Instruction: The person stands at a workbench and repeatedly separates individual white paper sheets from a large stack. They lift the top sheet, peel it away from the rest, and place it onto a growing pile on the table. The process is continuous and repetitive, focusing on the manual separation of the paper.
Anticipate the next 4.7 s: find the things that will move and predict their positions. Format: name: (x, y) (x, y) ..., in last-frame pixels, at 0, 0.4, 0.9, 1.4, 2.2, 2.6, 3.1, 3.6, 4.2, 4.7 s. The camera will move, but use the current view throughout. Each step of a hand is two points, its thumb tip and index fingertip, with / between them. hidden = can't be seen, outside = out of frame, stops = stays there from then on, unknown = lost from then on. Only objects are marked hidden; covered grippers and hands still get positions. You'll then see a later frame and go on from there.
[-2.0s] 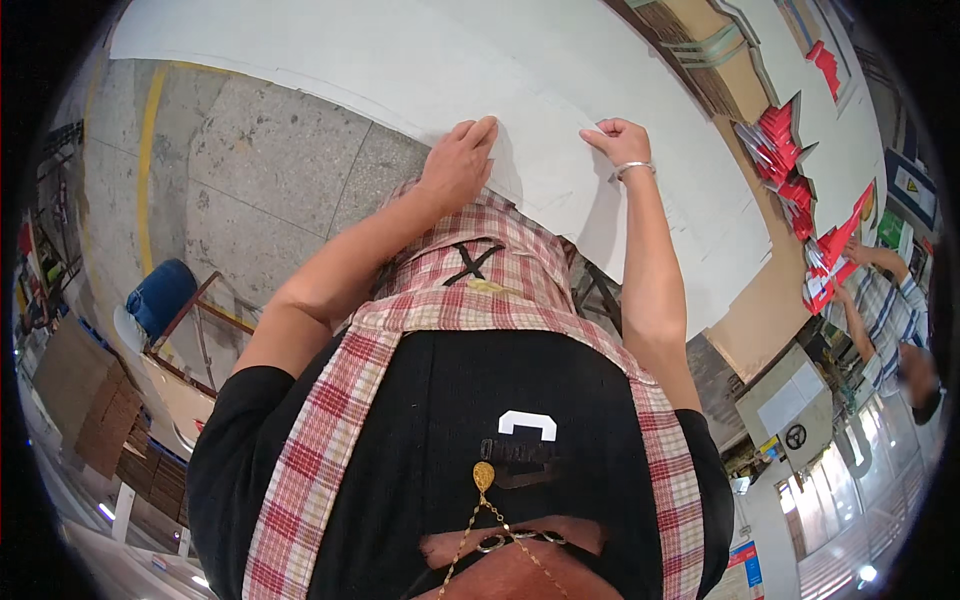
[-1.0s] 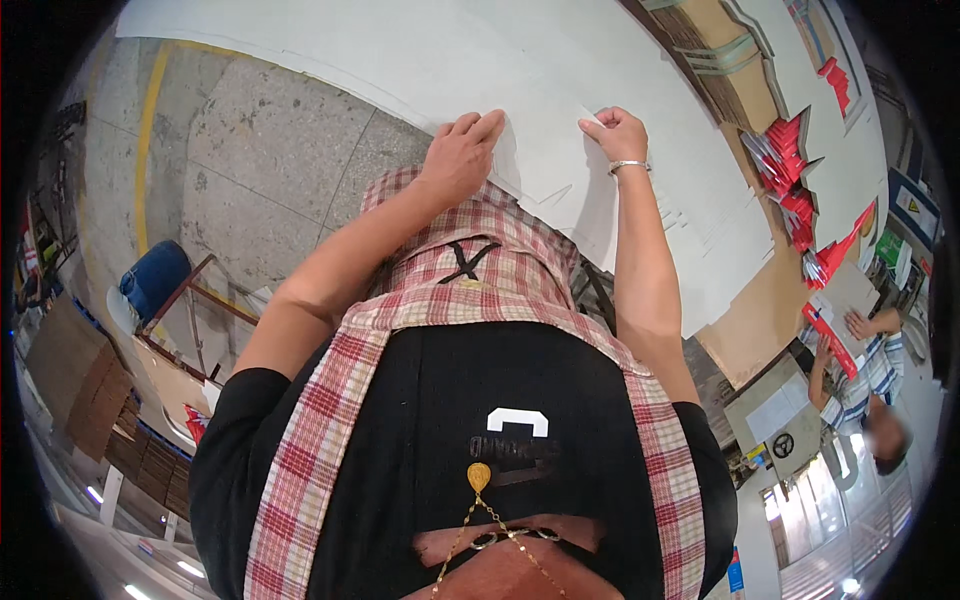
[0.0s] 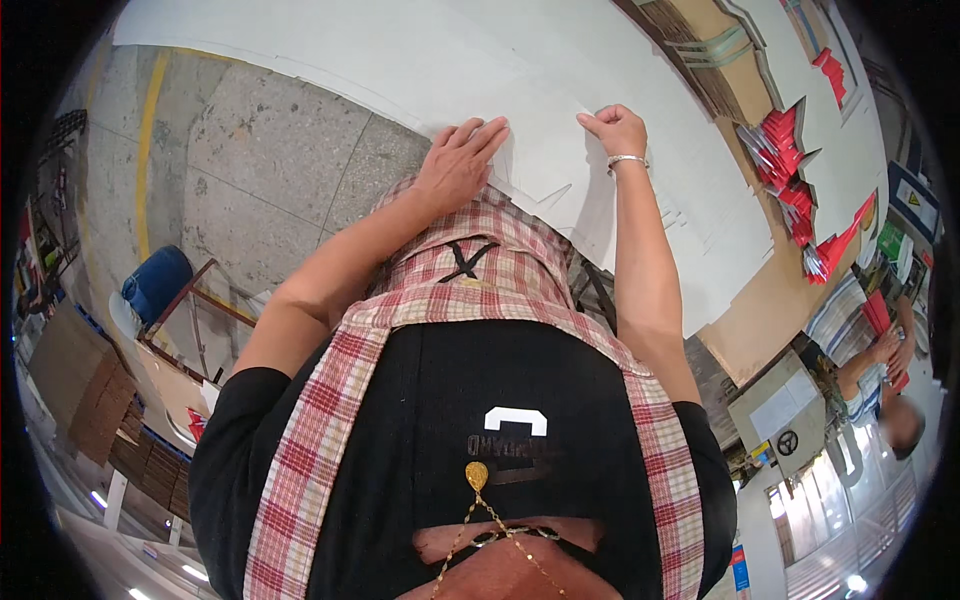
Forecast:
long row of overlapping white sheets: (502, 67) (502, 69) (501, 68) (499, 72) (502, 70) (485, 82) (503, 103) (508, 100) (494, 90) (428, 60)
left hand: (484, 167)/(505, 129) (482, 168)/(503, 128) (482, 164)/(498, 123) (492, 167)/(505, 130) (470, 157)/(482, 116) (401, 169)/(387, 148) (588, 263)/(592, 262) (588, 255)/(592, 251) (535, 216)/(541, 204) (473, 190)/(482, 177)
right hand: (577, 118)/(596, 124) (572, 119)/(591, 124) (575, 120)/(592, 124) (575, 120)/(603, 127) (548, 105)/(574, 112) (720, 165)/(723, 149) (720, 162)/(719, 139) (717, 146)/(715, 125) (665, 81)/(665, 59) (630, 45)/(629, 24)

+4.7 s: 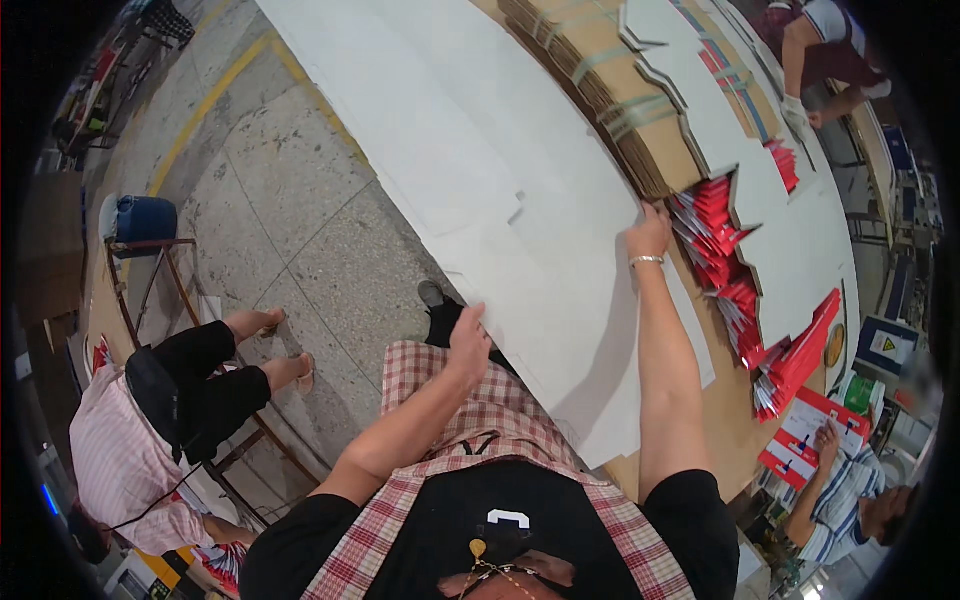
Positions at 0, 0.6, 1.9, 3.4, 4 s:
long row of overlapping white sheets: (487, 180) (442, 128) (420, 98) (353, 24) (385, 99)
left hand: (478, 304)/(487, 300) (404, 205)/(421, 203) (376, 145)/(402, 148) (312, 47)/(298, 68) (324, 138)/(358, 152)
right hand: (642, 220)/(647, 202) (588, 164)/(604, 152) (521, 60)/(540, 55) (392, 4)/(403, 8) (396, 83)/(401, 82)

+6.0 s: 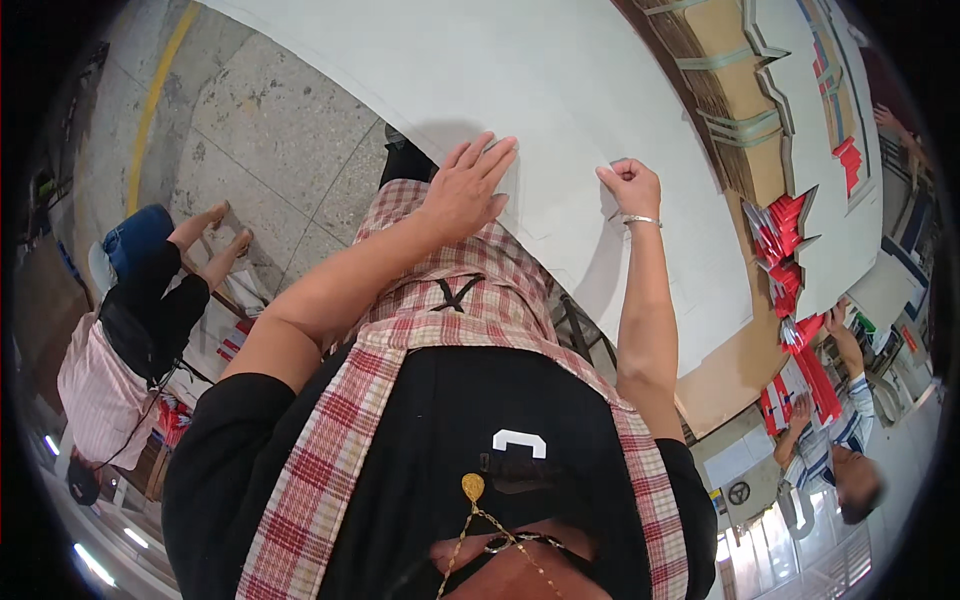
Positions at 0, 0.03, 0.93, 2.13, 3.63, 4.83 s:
long row of overlapping white sheets: (547, 105) (547, 105) (538, 84) (528, 90) (470, 51) (455, 26)
left hand: (500, 198)/(513, 151) (500, 199)/(514, 151) (455, 182)/(455, 191) (469, 141)/(455, 141) (387, 100)/(411, 112) (356, 72)/(374, 79)
right hand: (598, 170)/(610, 174) (598, 170)/(611, 174) (567, 132)/(577, 113) (577, 131)/(593, 124) (579, 8)/outside outside

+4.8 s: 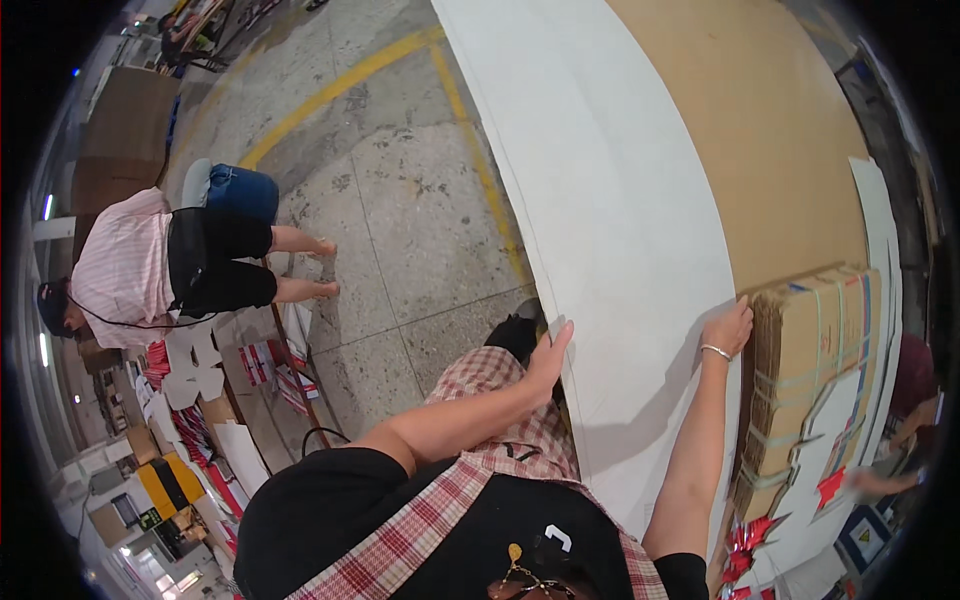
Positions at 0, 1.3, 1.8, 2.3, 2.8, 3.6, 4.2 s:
long row of overlapping white sheets: (622, 270) (647, 452) stops
stack of white die-cut box blanks: (802, 487) (794, 510) (794, 500) (780, 576) outside outside outside
left hand: (565, 318)/(563, 317) (842, 354)/(838, 314) (843, 382)/(837, 341) (829, 557)/(845, 525) outside outside outside
right hand: (726, 315)/(743, 297) (791, 569)/(785, 575) (802, 554)/(789, 560) outside outside outside outside

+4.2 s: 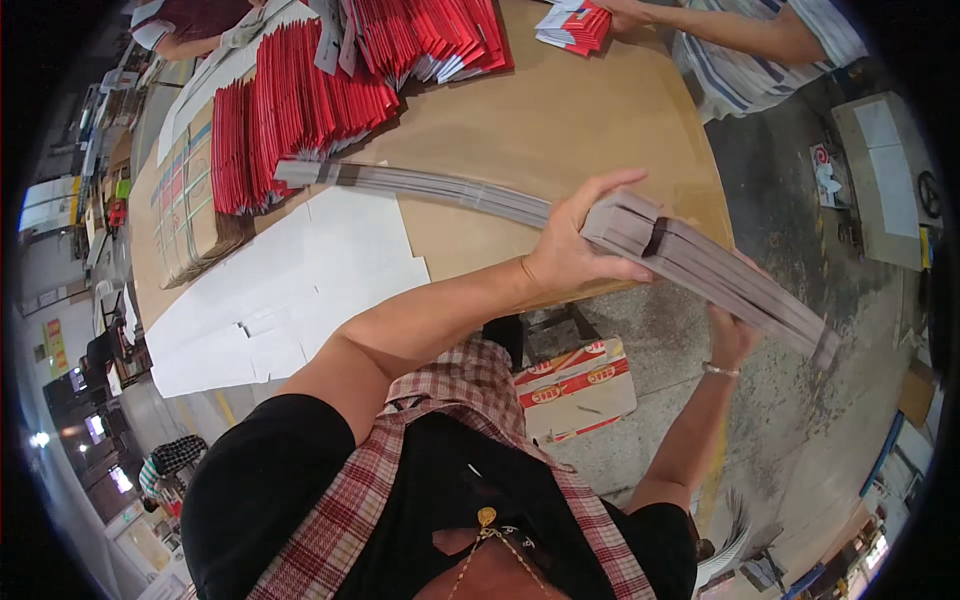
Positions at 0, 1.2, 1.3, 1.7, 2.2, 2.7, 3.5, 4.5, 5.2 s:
stack of white die-cut box blanks: (615, 228) (589, 221) (609, 240) (601, 279) (601, 278) (584, 269) (320, 346) (320, 331) (294, 329)
left hand: (646, 274)/(637, 190) (440, 196)/(439, 168) (444, 203)/(454, 168) (535, 232)/(544, 211) (449, 138)/(433, 152) (429, 154)/(442, 152) (229, 363)/(241, 356) (235, 356)/(249, 349) (232, 340)/(222, 332)
right hand: (707, 296)/(740, 272) (706, 299)/(735, 284) (720, 313)/(741, 299) (712, 341)/(721, 341) (729, 332)/(718, 339) (730, 308)/(736, 318) (469, 238)/(507, 224) (411, 235)/(459, 223) (345, 323)/(345, 274)

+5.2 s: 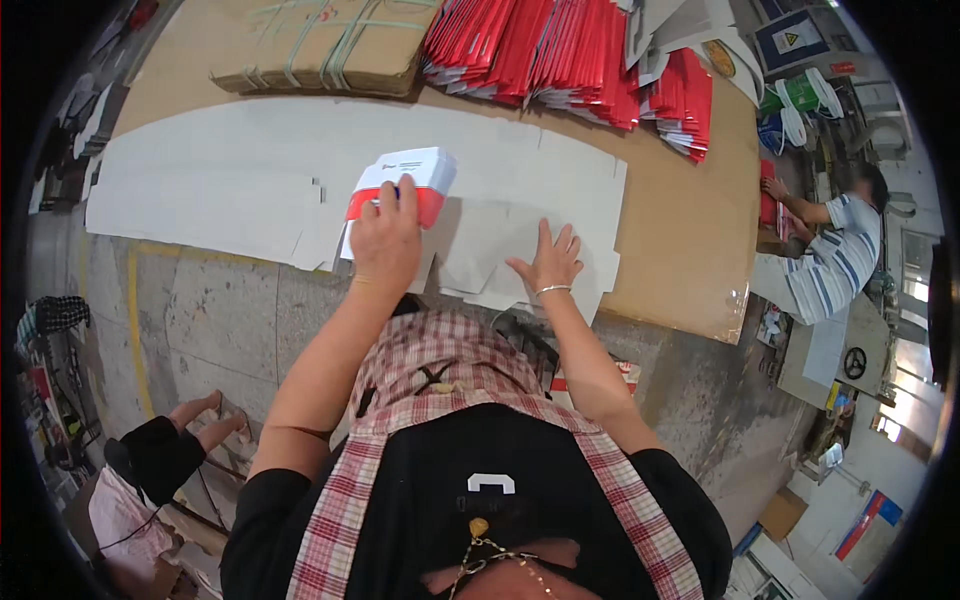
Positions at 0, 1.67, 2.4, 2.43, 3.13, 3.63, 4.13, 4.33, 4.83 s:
stack of white die-cut box blanks: (487, 240) (481, 253) (475, 252) (476, 253) (486, 251) (511, 250) (504, 251) stops
left hand: (403, 201)/(390, 179) (350, 230)/(331, 193) (318, 254)/(321, 236) (325, 250)/(323, 234) (328, 242)/(327, 230) (422, 259)/(409, 207) (342, 243)/(334, 229) (343, 249)/(337, 233) (353, 255)/(346, 240)
right hand: (512, 263)/(548, 220) (556, 276)/(588, 232) (567, 275)/(597, 232) (567, 274)/(597, 232) (575, 272)/(604, 231) (542, 272)/(570, 224) (555, 266)/(575, 222) (557, 193)/(547, 164) (561, 150)/(551, 144)

